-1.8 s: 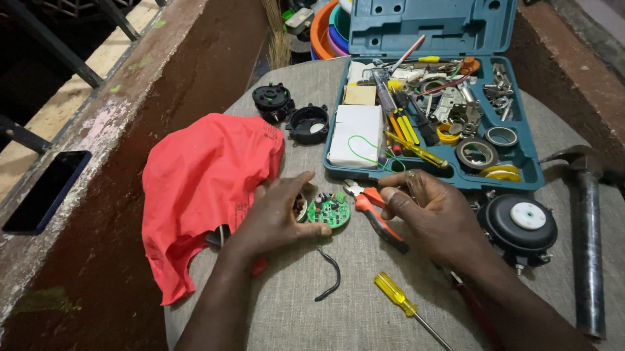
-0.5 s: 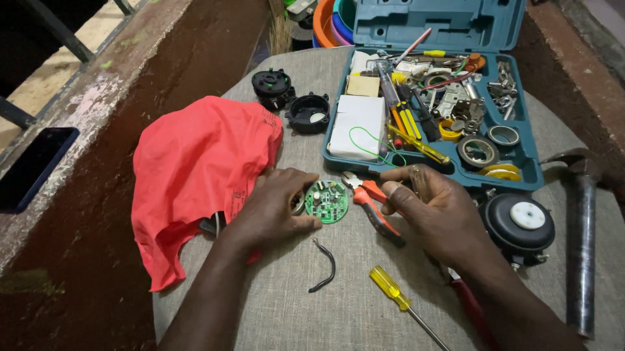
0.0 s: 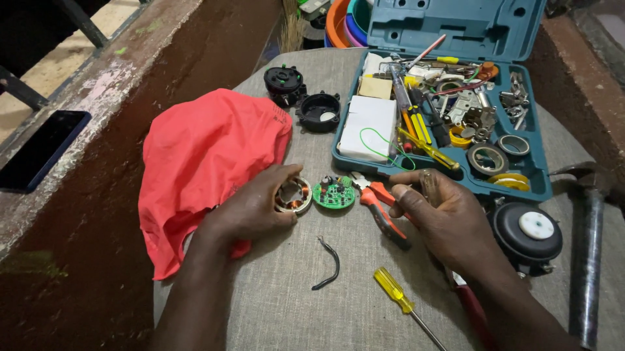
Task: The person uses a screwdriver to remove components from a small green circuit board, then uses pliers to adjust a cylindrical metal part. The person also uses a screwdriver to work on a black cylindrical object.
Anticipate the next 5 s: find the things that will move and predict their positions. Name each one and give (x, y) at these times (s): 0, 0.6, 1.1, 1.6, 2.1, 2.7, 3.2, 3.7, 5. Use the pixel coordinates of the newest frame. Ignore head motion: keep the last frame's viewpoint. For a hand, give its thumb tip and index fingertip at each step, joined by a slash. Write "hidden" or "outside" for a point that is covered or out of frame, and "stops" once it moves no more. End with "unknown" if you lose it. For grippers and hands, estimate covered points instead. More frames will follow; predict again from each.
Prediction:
round green circuit board: (334, 193) (334, 193) (325, 198) (328, 192) (334, 198) (335, 201) (334, 197) (345, 200) (343, 201)
white stator ring with copper coils: (293, 196) (291, 191) (279, 189) (263, 187) stops
screwdriver with translucent brownish handle: (430, 189) (424, 191) (421, 189) (394, 197) (391, 197) (390, 199) (385, 198) (396, 194) (395, 193)
left hand: (290, 224)/(299, 171) (303, 219)/(306, 160) (325, 221)/(317, 194) (335, 208)/(331, 189) (338, 207)/(335, 187) (339, 209)/(336, 190) (339, 213)/(335, 190) (312, 212)/(336, 192) (312, 200)/(328, 181)
right hand: (399, 192)/(390, 182) (393, 193)/(384, 184) (389, 190)/(381, 180) (363, 207)/(357, 192) (364, 200)/(355, 197) (360, 200)/(356, 201) (354, 205)/(356, 192) (365, 199)/(362, 186) (361, 200)/(357, 186)

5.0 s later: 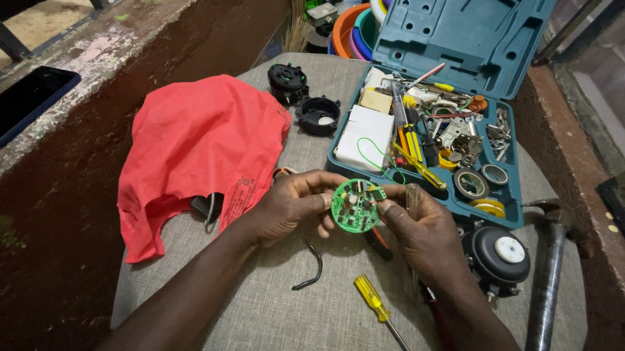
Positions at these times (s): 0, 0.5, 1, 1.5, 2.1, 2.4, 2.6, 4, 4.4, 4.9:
round green circuit board: (356, 206) (344, 199) (367, 209) (367, 209) (363, 206) (365, 202) (363, 203) (365, 198) (374, 206) (363, 204)
screwdriver with translucent brownish handle: (413, 204) (402, 210) (405, 208) (412, 211) (408, 213) (407, 213) (406, 213) (410, 209) (418, 210) (409, 208)
left hand: (332, 201)/(348, 184) (337, 199)/(343, 176) (361, 228)/(366, 189) (358, 218)/(361, 190) (352, 207)/(356, 190) (361, 223)/(357, 189) (367, 235)/(361, 193) (365, 224)/(360, 185) (363, 211)/(372, 197) (355, 205)/(354, 181)
right hand: (380, 207)/(375, 193) (365, 215)/(364, 201) (380, 203)/(372, 198) (377, 204)/(381, 193) (368, 212)/(373, 198) (373, 205)/(376, 194) (375, 208)/(375, 198) (378, 201)/(378, 195) (386, 202)/(382, 204) (370, 205)/(377, 189)

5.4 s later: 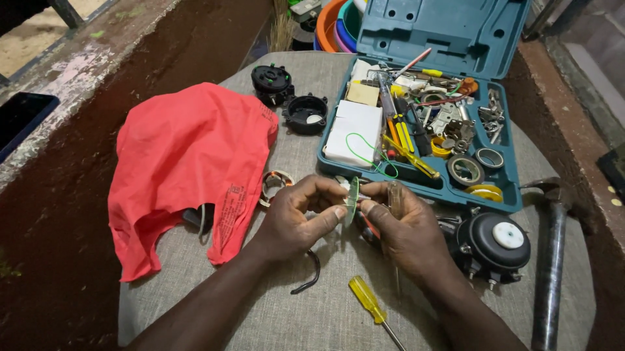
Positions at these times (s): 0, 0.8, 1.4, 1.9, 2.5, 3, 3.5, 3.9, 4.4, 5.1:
round green circuit board: (353, 201) (359, 208) (363, 205) (362, 205) (364, 206) (367, 206) (364, 209) (364, 209) (366, 208) (370, 210)
screwdriver with translucent brownish handle: (395, 205) (399, 206) (401, 205) (402, 206) (403, 209) (404, 209) (402, 210) (402, 210) (404, 211) (410, 209)
left hand: (343, 212)/(345, 192) (349, 214)/(357, 199) (352, 213)/(360, 198) (360, 216)/(360, 201) (357, 215)/(363, 207) (356, 213)/(363, 208) (357, 218)/(364, 210) (359, 218)/(365, 210) (360, 219)/(367, 214) (351, 220)/(363, 216)
right hand: (362, 210)/(365, 192) (369, 215)/(364, 199) (371, 210)/(367, 194) (371, 212)/(368, 197) (374, 216)/(367, 201) (373, 217)/(369, 201) (370, 213)/(365, 202) (372, 219)/(367, 204) (373, 217)/(368, 203) (382, 212)/(376, 197)

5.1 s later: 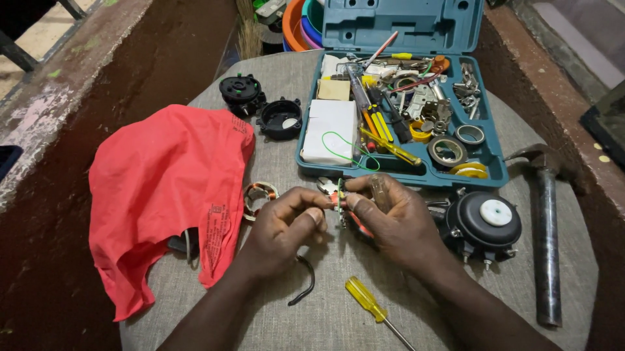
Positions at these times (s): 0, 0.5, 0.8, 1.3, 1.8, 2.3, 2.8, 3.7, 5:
round green circuit board: (340, 203) (340, 208) (336, 211) (321, 202) (321, 204) (333, 208) (329, 207) (334, 190) (325, 201)
screwdriver with translucent brownish handle: (380, 196) (382, 197) (378, 199) (380, 195) (377, 200) (389, 200) (386, 198) (389, 195) (353, 211)
left hand: (321, 217)/(334, 210) (318, 211)/(323, 194) (325, 218)/(323, 193) (295, 194)/(300, 183) (295, 190)/(300, 181) (303, 203)/(314, 192) (319, 202)/(314, 199) (308, 202)/(321, 201) (317, 205)/(322, 218)
right hand: (352, 203)/(345, 189) (347, 208)/(345, 194) (344, 212)/(343, 198) (352, 205)/(346, 192) (342, 224)/(341, 199) (356, 206)/(354, 195) (354, 205)/(350, 201) (362, 189)/(358, 207) (340, 227)/(341, 215)

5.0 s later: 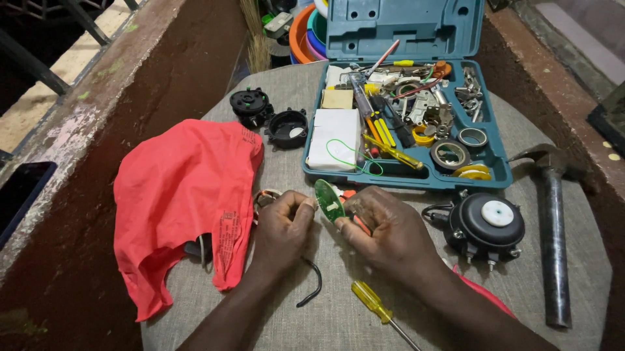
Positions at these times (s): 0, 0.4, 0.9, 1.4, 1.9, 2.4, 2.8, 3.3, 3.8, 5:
round green circuit board: (329, 202) (337, 196) (331, 197) (340, 188) (339, 193) (342, 193) (340, 197) (334, 204) (335, 204) (333, 214)
screwdriver with translucent brownish handle: (357, 212) (376, 201) (367, 206) (384, 194) (390, 195) (392, 194) (388, 193) (386, 193) (381, 195) (373, 201)
left hand: (321, 206)/(327, 219) (319, 207)/(328, 217) (308, 205)/(312, 215) (306, 199)/(317, 193) (313, 205)/(320, 193) (322, 217)/(324, 196) (320, 206)/(319, 205) (309, 200)/(318, 196) (309, 205)/(317, 193) (315, 209)/(321, 205)
right hand: (345, 228)/(346, 216) (348, 218)/(344, 207) (344, 216)/(343, 200) (357, 203)/(360, 197) (365, 201)/(360, 192) (366, 198)/(364, 188) (361, 200)/(362, 198) (357, 198)/(357, 207) (351, 211)/(349, 201) (339, 211)/(346, 210)

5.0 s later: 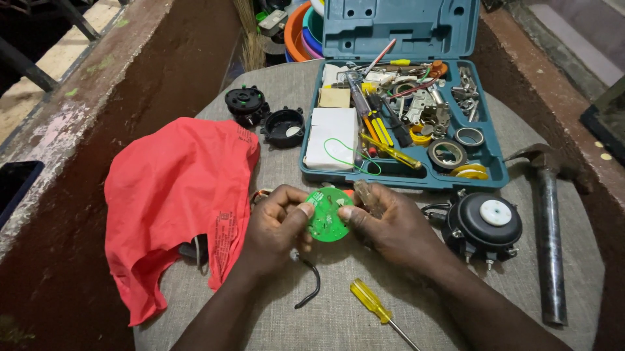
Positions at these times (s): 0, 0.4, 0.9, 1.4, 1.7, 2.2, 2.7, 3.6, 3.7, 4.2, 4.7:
round green circuit board: (328, 214) (327, 221) (326, 228) (329, 218) (325, 216) (331, 218) (329, 230) (323, 240) stops
screwdriver with translucent brownish handle: (369, 200) (369, 201) (365, 204) (371, 200) (370, 202) (373, 202) (377, 200) (387, 207) (388, 207) (387, 208) (416, 198)
black cylindrical rotor with metal shaft: hidden hidden hidden hidden hidden hidden hidden outside outside (95, 157) (285, 212)
left hand: (311, 208)/(317, 204) (314, 205)/(314, 209) (325, 203)/(328, 222) (309, 205)/(319, 225) (315, 209)/(327, 203) (321, 215)/(322, 197) (321, 215)/(320, 221) outside outside outside (282, 178)/(297, 182)
right hand: (335, 211)/(342, 209) (346, 214)/(344, 216) (343, 226)/(344, 227) (348, 209)/(345, 213) (348, 215)/(342, 213) (354, 218)/(340, 210) (350, 205)/(339, 206) (364, 208)/(349, 207) (363, 210)/(350, 207) (360, 211)/(349, 209) (417, 175)/(383, 191)

